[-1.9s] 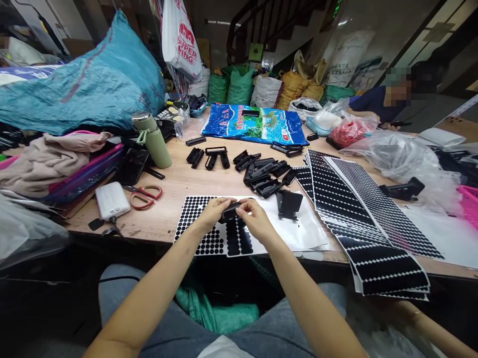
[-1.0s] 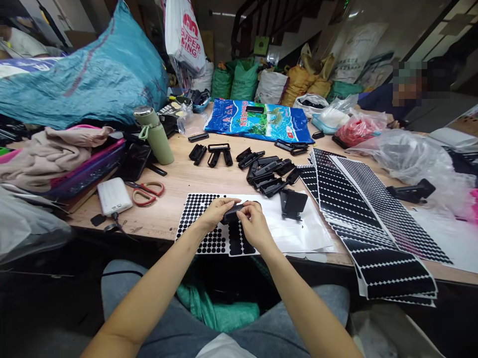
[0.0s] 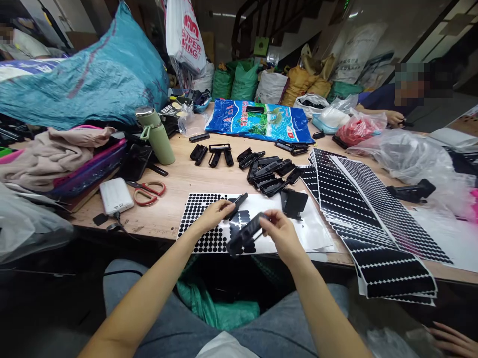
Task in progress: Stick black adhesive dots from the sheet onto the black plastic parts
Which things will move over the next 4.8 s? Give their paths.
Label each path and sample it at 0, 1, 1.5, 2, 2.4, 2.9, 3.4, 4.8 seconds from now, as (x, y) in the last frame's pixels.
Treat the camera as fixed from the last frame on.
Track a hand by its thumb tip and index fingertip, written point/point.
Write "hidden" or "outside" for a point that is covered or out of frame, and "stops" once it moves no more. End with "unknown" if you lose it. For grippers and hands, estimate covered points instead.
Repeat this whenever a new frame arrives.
black plastic part: (247, 233) (220, 220) (224, 218) (220, 218) (222, 217) (229, 226) (230, 229) hidden
left hand: (233, 206)/(234, 206) (222, 211)/(226, 214) (220, 212)/(221, 215) (213, 212)/(215, 215) (218, 214)/(223, 216) (230, 217)/(232, 220) (233, 218)/(236, 222) (198, 162)/(197, 157)
right hand: (259, 221)/(262, 217) (236, 211)/(234, 216) (246, 210)/(249, 210) (245, 211)/(247, 210) (242, 210)/(242, 215) (236, 222)/(237, 228) (238, 224)/(240, 231) (223, 203)/(221, 203)

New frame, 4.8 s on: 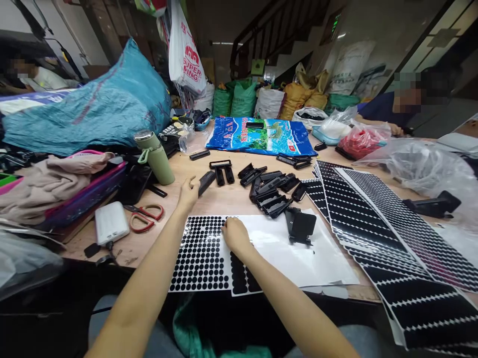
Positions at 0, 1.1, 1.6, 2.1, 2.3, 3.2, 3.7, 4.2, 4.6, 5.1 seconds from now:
black plastic part: (205, 182) (240, 259) (228, 242) (227, 252) (231, 254) (252, 264) (259, 279) stops
left hand: (199, 183)/(197, 177) (239, 255)/(241, 232) (223, 246)/(223, 227) (227, 250)/(228, 233) (229, 252)/(231, 236) (242, 260)/(249, 245) (246, 266)/(250, 246) (246, 266)/(247, 248) (246, 267)/(246, 249) (244, 264)/(244, 246)
right hand: (225, 227)/(223, 228) (254, 237)/(253, 240) (250, 241)/(252, 237) (239, 244)/(234, 240) (244, 248)/(235, 237) (251, 253)/(243, 248) (261, 245)/(263, 252) (263, 249)/(263, 256) (262, 250)/(260, 257) (264, 265)/(250, 246)

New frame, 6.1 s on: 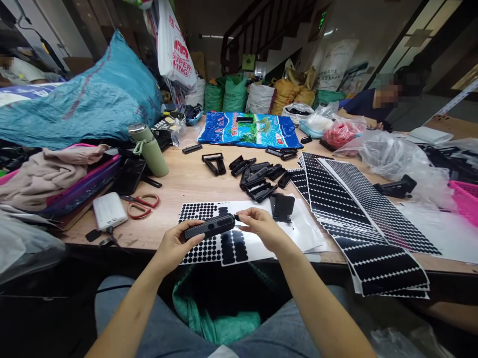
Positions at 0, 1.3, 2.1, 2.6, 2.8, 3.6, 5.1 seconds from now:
black plastic part: (210, 228) (219, 238) (216, 258) (214, 240) (214, 240) (214, 232) (218, 237)
left hand: (204, 234)/(203, 222) (212, 245)/(215, 232) (213, 269)/(213, 260) (205, 230)/(206, 234) (207, 229)/(210, 232) (202, 225)/(207, 230) (204, 229)/(209, 233)
right hand: (240, 215)/(244, 219) (241, 228)/(243, 234) (217, 209)/(216, 209) (225, 211)/(224, 215) (227, 232)/(228, 237) (238, 228)/(244, 224) (238, 229)/(240, 233)

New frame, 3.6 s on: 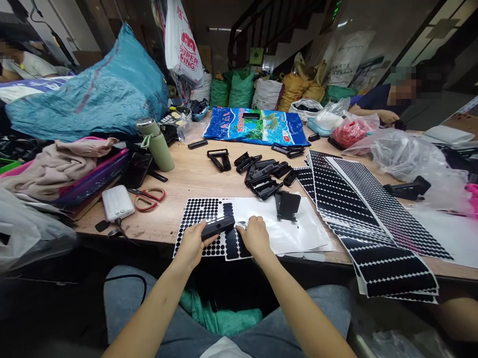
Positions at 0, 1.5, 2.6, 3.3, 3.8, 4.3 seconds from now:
black plastic part: (218, 227) (222, 232) (223, 234) (230, 274) hidden hidden
left hand: (207, 220)/(211, 224) (209, 223)/(214, 227) (210, 225)/(214, 231) (216, 261)/(219, 270) (217, 280)/(215, 256) (221, 283)/(225, 266)
right hand: (242, 223)/(248, 220) (243, 224)/(244, 229) (246, 226)/(246, 231) (250, 273)/(250, 275) (241, 274)/(234, 252) (241, 312)/(227, 302)

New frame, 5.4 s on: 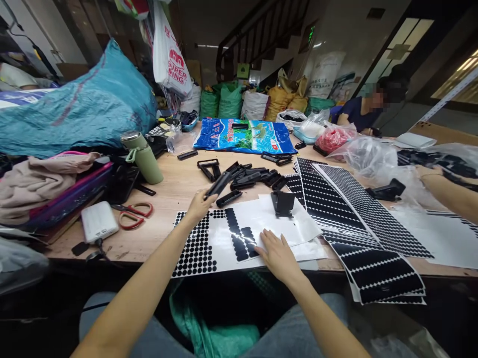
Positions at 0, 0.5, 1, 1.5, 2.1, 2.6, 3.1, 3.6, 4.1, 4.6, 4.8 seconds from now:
black plastic part: (219, 184) (191, 217) (211, 233) (218, 239) (227, 246) (227, 245) (226, 249) (227, 251) (228, 251) (222, 252) (201, 245)
left hand: (217, 195)/(217, 192) (179, 217)/(184, 212) (204, 234)/(211, 226) (211, 238)/(217, 231) (226, 255)/(226, 244) (224, 251)/(222, 242) (223, 257)/(222, 244) (224, 259)/(223, 246) (225, 259)/(224, 246) (217, 260)/(216, 247) (195, 249)/(194, 239)
right hand: (254, 244)/(256, 233) (224, 216)/(223, 217) (226, 226)/(226, 232) (231, 231)/(231, 235) (245, 227)/(249, 226) (250, 223)/(249, 227) (249, 240)/(253, 246) (252, 243)/(256, 249) (253, 243)/(255, 249) (247, 232)/(251, 233) (225, 218)/(224, 219)

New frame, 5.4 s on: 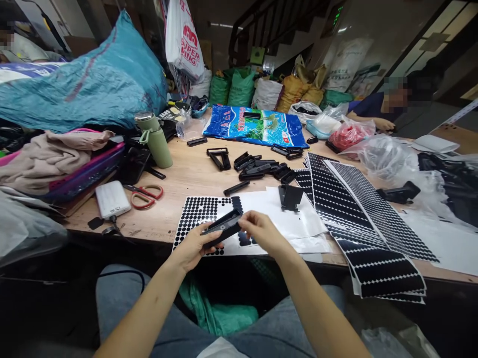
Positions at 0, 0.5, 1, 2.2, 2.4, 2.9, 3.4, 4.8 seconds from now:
black plastic part: (223, 229) (226, 236) (225, 238) (228, 237) (229, 238) (229, 239) hidden hidden
black plastic part: hidden (226, 208) (226, 208) (226, 208) (226, 208) (226, 208) (225, 208) (210, 221)
left hand: (223, 231)/(217, 222) (237, 242)/(230, 229) (236, 242)/(229, 231) (229, 245)/(224, 230) (229, 247)/(225, 231) (230, 248)/(226, 232) (230, 273)/(234, 248) (208, 210)/(211, 210)
right hand: (242, 215)/(242, 220) (240, 232)/(240, 236) (243, 231)/(242, 232) (248, 232)/(252, 236) (249, 233)/(253, 238) (251, 233)/(253, 240) (237, 215)/(235, 210) (224, 213)/(224, 218)

